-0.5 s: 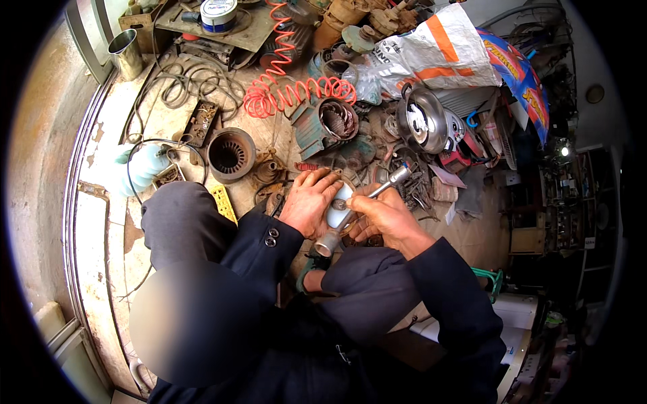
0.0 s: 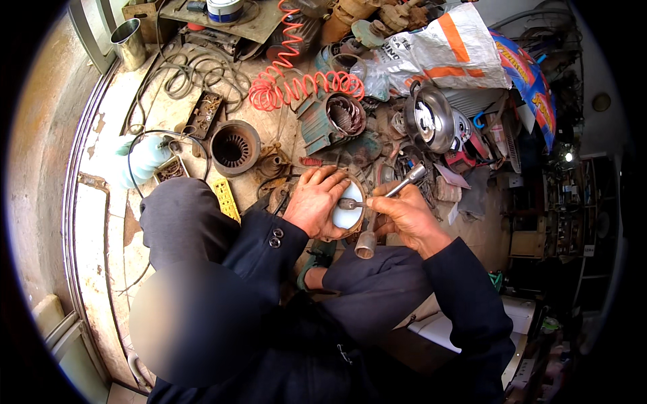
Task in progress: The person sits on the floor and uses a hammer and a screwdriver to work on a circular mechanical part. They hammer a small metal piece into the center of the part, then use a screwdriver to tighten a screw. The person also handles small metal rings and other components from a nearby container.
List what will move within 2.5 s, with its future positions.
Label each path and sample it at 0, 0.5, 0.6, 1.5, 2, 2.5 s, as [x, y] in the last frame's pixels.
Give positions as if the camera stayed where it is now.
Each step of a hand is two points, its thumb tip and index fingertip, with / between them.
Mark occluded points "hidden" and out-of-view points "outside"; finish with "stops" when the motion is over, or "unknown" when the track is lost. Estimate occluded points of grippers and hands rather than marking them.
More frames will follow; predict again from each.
left hand: [342, 228]/[347, 180] [345, 228]/[349, 179] [345, 228]/[350, 180] [343, 229]/[347, 183] [344, 228]/[347, 178] [343, 228]/[334, 176]
right hand: [370, 201]/[375, 195] [380, 213]/[376, 202] [391, 206]/[386, 190] [382, 207]/[385, 196] [381, 190]/[390, 200] [376, 194]/[380, 208]

